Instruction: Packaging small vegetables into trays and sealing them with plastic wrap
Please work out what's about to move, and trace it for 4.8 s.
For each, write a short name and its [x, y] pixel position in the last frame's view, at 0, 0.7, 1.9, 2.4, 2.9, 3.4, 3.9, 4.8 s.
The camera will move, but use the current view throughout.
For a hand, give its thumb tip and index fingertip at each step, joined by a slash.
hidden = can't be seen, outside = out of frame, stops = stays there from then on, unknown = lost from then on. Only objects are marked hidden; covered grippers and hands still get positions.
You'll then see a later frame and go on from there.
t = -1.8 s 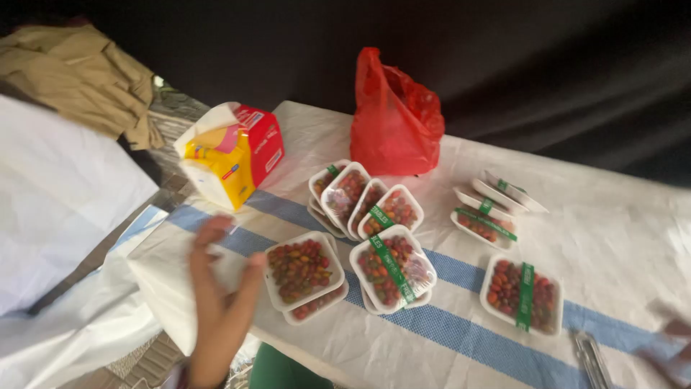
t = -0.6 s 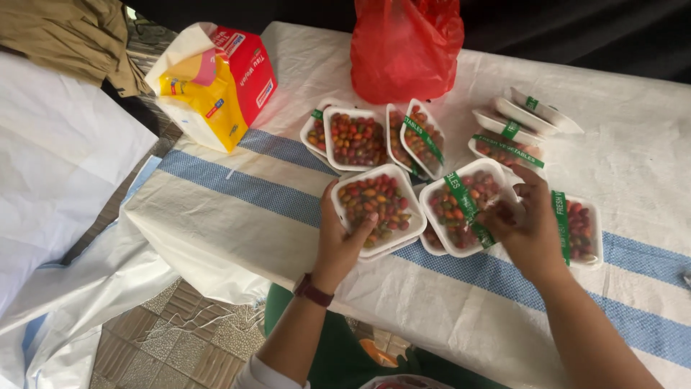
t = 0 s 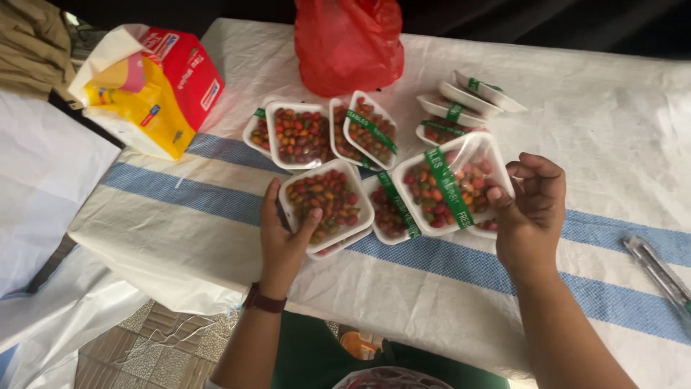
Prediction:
green-banded wrapped vegetable tray: [451, 184] [559, 146] stops
unlabeled white tray of small vegetables: [299, 135] [299, 134] [470, 184] [457, 186] [470, 185] [484, 198] [464, 207] [484, 239]
left hand: [317, 212]/[276, 180] [274, 156]/[279, 171] [431, 160]/[455, 160] [408, 165]/[421, 156] [442, 174]/[428, 146] [475, 215]/[464, 165] [425, 183]/[488, 190] [473, 227]/[511, 240]
right hand: [493, 189]/[525, 163] [575, 188]/[583, 164] [535, 184]/[519, 161] [518, 195]/[507, 174] [514, 194]/[515, 172] [500, 200]/[513, 185] [476, 223]/[489, 201] [550, 201]/[551, 204]

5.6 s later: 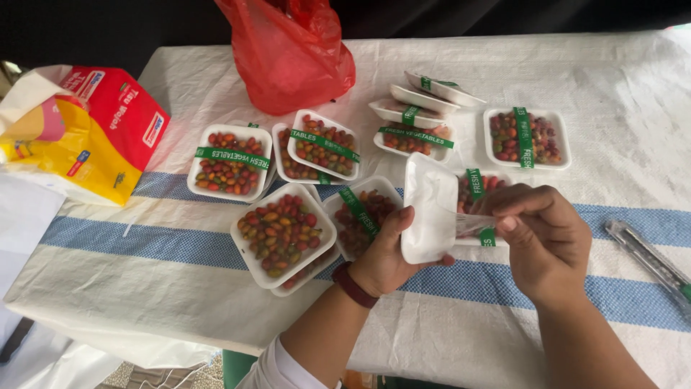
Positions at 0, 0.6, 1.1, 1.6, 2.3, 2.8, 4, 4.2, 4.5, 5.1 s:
unlabeled white tray of small vegetables: [430, 209] [397, 190] [430, 212] [415, 199] [411, 196] [451, 204] [448, 214] [464, 214] [475, 203] [472, 188]
clear plastic wrap piece: hidden [378, 247] [422, 226] [424, 209] [446, 201] hidden [445, 233] [454, 236] [467, 240] [458, 218]
left hand: [413, 214]/[449, 199] [347, 190]/[434, 170] [384, 194]/[454, 194] [374, 187]/[439, 178] [367, 203]/[434, 170] [467, 274]/[428, 166] [379, 179]/[385, 193] [371, 174]/[386, 180] [417, 201]/[435, 195] [430, 220]/[434, 218]
right hand: [502, 220]/[501, 218] [487, 303]/[461, 309] [472, 204]/[462, 201] [490, 196]/[491, 208] [483, 199]/[500, 176] [507, 189]/[459, 180] [501, 180]/[469, 178] [503, 179]/[465, 175] [502, 179]/[465, 184] [510, 174]/[471, 169]

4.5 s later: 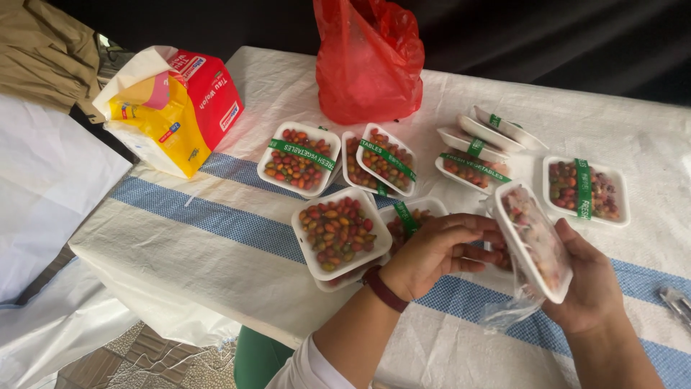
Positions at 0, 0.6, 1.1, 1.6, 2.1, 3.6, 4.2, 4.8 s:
unlabeled white tray of small vegetables: [532, 241] [535, 226] [538, 217] [537, 225] [520, 225] [526, 231] [545, 245] [540, 254]
clear plastic wrap piece: [518, 276] [515, 252] [520, 230] [521, 229] [519, 227] [526, 233] [517, 247] [519, 263]
left hand: [478, 228]/[495, 225] [492, 247]/[495, 247] [479, 230]/[475, 229] [460, 211]/[463, 216] [437, 199]/[443, 215] [435, 200]/[439, 209] [474, 256]/[470, 260] [511, 285]/[523, 236]
right hand: [562, 224]/[520, 222] [573, 220]/[531, 209] [585, 220]/[549, 198] [597, 223]/[557, 189] [587, 218]/[547, 219] [600, 214]/[564, 215] [615, 216]/[568, 211] [590, 215]/[554, 223]

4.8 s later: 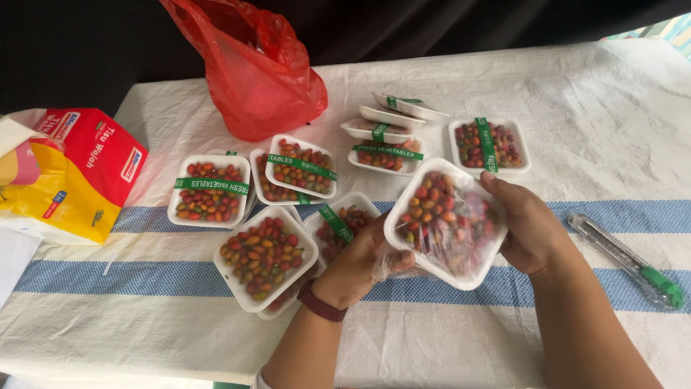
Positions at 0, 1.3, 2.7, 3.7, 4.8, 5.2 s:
unlabeled white tray of small vegetables: [447, 223] [394, 178] [420, 201] [467, 273] [456, 304] [403, 308]
clear plastic wrap piece: [432, 236] [407, 224] [439, 190] [483, 205] [561, 158] [579, 156]
left hand: [418, 263]/[427, 210] [371, 207]/[369, 181] [390, 227]/[383, 184] [416, 265]/[432, 230] [409, 290]/[428, 247] [384, 336]/[367, 285]
right hand: [482, 173]/[460, 187] [447, 216]/[440, 235] [474, 201]/[480, 184] [525, 166]/[528, 166] [622, 142]/[612, 153] [588, 146]/[604, 139]

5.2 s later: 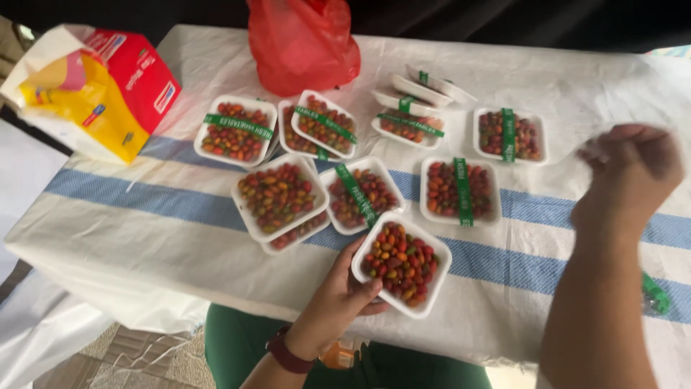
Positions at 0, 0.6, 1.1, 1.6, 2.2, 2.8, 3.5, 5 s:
unlabeled wrapped tray of small vegetables: [280, 196] [280, 196] [280, 196] [276, 190] [163, 209] stops
unlabeled white tray of small vegetables: [402, 264] [407, 271] [407, 271] [407, 271] [405, 272] [446, 243] [442, 236] [442, 236]
green-banded wrapped vegetable tray: [460, 191] [460, 191] [477, 188] [489, 186] [495, 181] stops
green-banded wrapped vegetable tray: hidden hidden hidden hidden [277, 188] [277, 188] [277, 188] [290, 220]
green-banded wrapped vegetable tray: [235, 130] [235, 130] [235, 130] [235, 130] [235, 130] [212, 130] [146, 155] [158, 157]
left hand: [380, 281]/[370, 239] [307, 271]/[277, 241] [273, 221]/[204, 191] [290, 233]/[247, 179] [186, 228]/[109, 190] [171, 140]/[169, 142] [148, 173]/[119, 146] [254, 222]/[224, 174]
right hand: [610, 138]/[628, 131] [595, 162]/[590, 163] [525, 196]/[518, 177] [479, 220]/[471, 216] [458, 243]/[450, 247] [508, 235]/[501, 228] [519, 245]/[512, 223] [517, 245]/[512, 219]

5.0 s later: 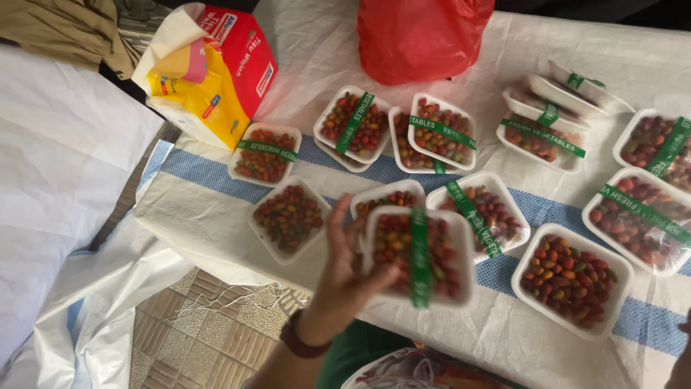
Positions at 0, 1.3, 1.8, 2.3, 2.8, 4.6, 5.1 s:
green-banded wrapped vegetable tray: [419, 256] [609, 288] [551, 278] [440, 277] [393, 247] [371, 204] [371, 204]
unlabeled wrapped tray of small vegetables: [388, 203] [324, 199] [318, 198] stops
green-banded wrapped vegetable tray: [355, 123] [355, 123] [355, 123] [355, 123] [355, 123] [416, 241] [462, 264]
left hand: [397, 269]/[351, 197] [314, 195]/[276, 160] [480, 263]/[476, 231] [420, 263]/[414, 233] [361, 227]/[363, 207] [363, 218]/[373, 207] [424, 235]/[432, 225]
right hand: [658, 302]/[656, 268] [681, 310]/[644, 254] [613, 289]/[582, 242] [671, 320]/[672, 298] [682, 284]/[684, 269] unknown

